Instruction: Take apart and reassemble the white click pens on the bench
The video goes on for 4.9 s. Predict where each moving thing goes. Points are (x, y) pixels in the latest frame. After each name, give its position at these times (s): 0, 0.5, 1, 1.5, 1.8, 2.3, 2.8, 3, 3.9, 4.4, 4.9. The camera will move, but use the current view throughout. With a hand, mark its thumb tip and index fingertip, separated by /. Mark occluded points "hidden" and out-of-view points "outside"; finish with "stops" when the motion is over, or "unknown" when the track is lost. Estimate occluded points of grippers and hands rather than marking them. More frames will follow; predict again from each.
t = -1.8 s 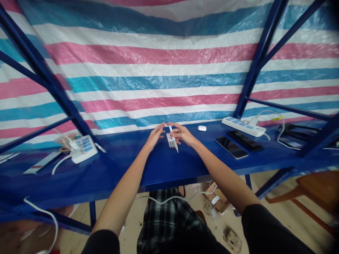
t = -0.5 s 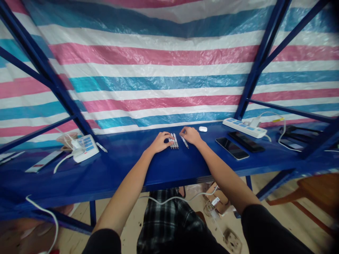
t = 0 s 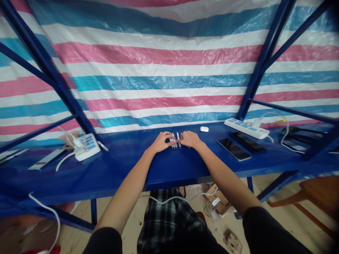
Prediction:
white click pen: (179, 140) (174, 132) (174, 134) (173, 134) (174, 134) (173, 135) (172, 135) (169, 134) (164, 134) stops
left hand: (174, 142)/(175, 139) (174, 134)/(176, 130) (175, 136)/(176, 136) (173, 135)/(174, 134) (173, 136)/(174, 134) (173, 136)/(175, 134) (172, 136)/(175, 135) (171, 135)/(173, 133) (169, 134)/(169, 135) (170, 134)/(170, 135) (167, 135)/(171, 133)
right hand: (177, 140)/(182, 141) (176, 131)/(175, 134) (175, 133)/(177, 138) (175, 134)/(177, 131) (175, 134)/(176, 131) (175, 135)/(175, 134) (175, 135)/(175, 135) (175, 134)/(176, 132) (183, 128)/(181, 129) (177, 132)/(177, 133) (181, 130)/(182, 130)

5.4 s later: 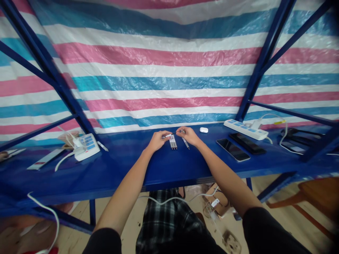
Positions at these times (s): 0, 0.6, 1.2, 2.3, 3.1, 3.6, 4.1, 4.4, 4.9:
left hand: (171, 137)/(173, 134) (168, 136)/(170, 133) (170, 138)/(172, 134) (172, 136)/(172, 132) (171, 135)/(171, 133) (172, 137)/(172, 135) (172, 136)/(172, 135) (172, 136)/(171, 135) (171, 130)/(169, 123)
right hand: (176, 133)/(176, 133) (182, 129)/(182, 128) (178, 132)/(177, 131) (174, 137)/(173, 135) (173, 135)/(171, 135) (172, 135)/(173, 137) (172, 136)/(173, 137) (173, 137)/(173, 140) (169, 135)/(165, 130)

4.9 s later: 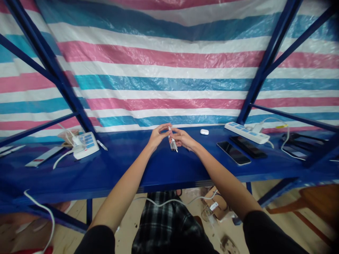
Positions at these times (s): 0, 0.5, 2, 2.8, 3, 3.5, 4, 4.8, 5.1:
white click pen: (172, 138) (177, 138) (185, 146) stops
white click pen: (175, 145) (175, 145) (175, 135) (174, 136) stops
left hand: (172, 131)/(170, 124) (166, 127)/(168, 124) (173, 139)/(175, 134) stops
right hand: (170, 136)/(166, 131) (173, 133)/(172, 123) (178, 137)/(181, 140) (175, 134)/(175, 139) (176, 134)/(176, 140) (174, 136)/(176, 132) (174, 138)/(175, 133) stops

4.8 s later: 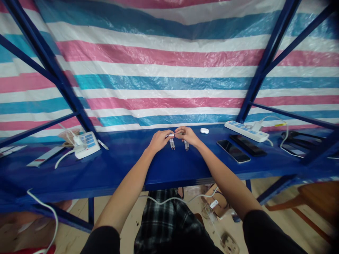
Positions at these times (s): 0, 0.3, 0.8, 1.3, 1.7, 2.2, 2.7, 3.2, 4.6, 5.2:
white click pen: (173, 135) (172, 135) (166, 135) (163, 134) (165, 134) (165, 132) (166, 132) (169, 136) (168, 136) (173, 136)
left hand: (174, 136)/(175, 135) (173, 137)/(174, 136) (169, 135)/(171, 136) (169, 133)/(168, 136) (171, 134)/(168, 136) (167, 134)/(171, 130) (167, 134)/(169, 129) (173, 138)/(174, 135) (170, 136)/(172, 134) (174, 137)/(174, 133)
right hand: (174, 136)/(175, 132) (174, 136)/(175, 134) (178, 136)/(177, 132) (182, 129)/(181, 128) (176, 132)/(177, 134) (179, 132)/(180, 130) (180, 131)/(181, 130) (176, 135)/(177, 134) (179, 135)/(178, 133) (174, 138)/(174, 136)

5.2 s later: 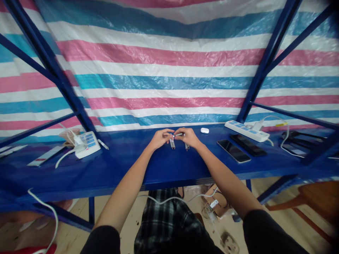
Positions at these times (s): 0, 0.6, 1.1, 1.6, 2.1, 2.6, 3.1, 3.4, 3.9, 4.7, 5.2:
left hand: (174, 136)/(174, 132) (174, 139)/(173, 137) (173, 138)/(174, 136) (174, 137)/(174, 136) (173, 138)/(173, 137) (173, 137)/(173, 137) (172, 137)/(172, 136) (171, 136)/(171, 135) (172, 133)/(173, 133) (165, 131)/(171, 129) (167, 133)/(173, 132)
right hand: (174, 137)/(174, 136) (174, 135)/(175, 139) (175, 135)/(175, 138) (174, 135)/(175, 139) (174, 136)/(174, 138) (175, 137)/(174, 138) (174, 137)/(173, 138) (177, 136)/(174, 137) (179, 125)/(173, 130) (177, 129)/(176, 121) (176, 129)/(178, 121)

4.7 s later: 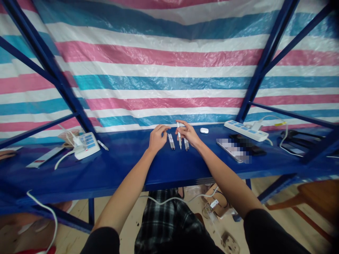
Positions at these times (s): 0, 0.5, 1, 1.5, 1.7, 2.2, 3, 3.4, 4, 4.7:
white click pen: (179, 135) (179, 135) (181, 143) stops
white click pen: (172, 142) (172, 142) (172, 142) (172, 142) (173, 141) (174, 138) (174, 136) stops
left hand: (164, 132)/(171, 129) (167, 133)/(173, 132) (171, 140)/(173, 140) (171, 140)/(173, 140) (170, 140)/(171, 141) (170, 141)/(171, 141) (175, 137)/(175, 137) stops
right hand: (177, 129)/(176, 121) (176, 129)/(178, 122) (179, 136)/(178, 132) (177, 133)/(176, 129) (173, 142)/(174, 142) (173, 141)/(178, 142) (174, 133)/(178, 140) (174, 135)/(175, 135) (174, 134)/(176, 130) (174, 135)/(175, 132)

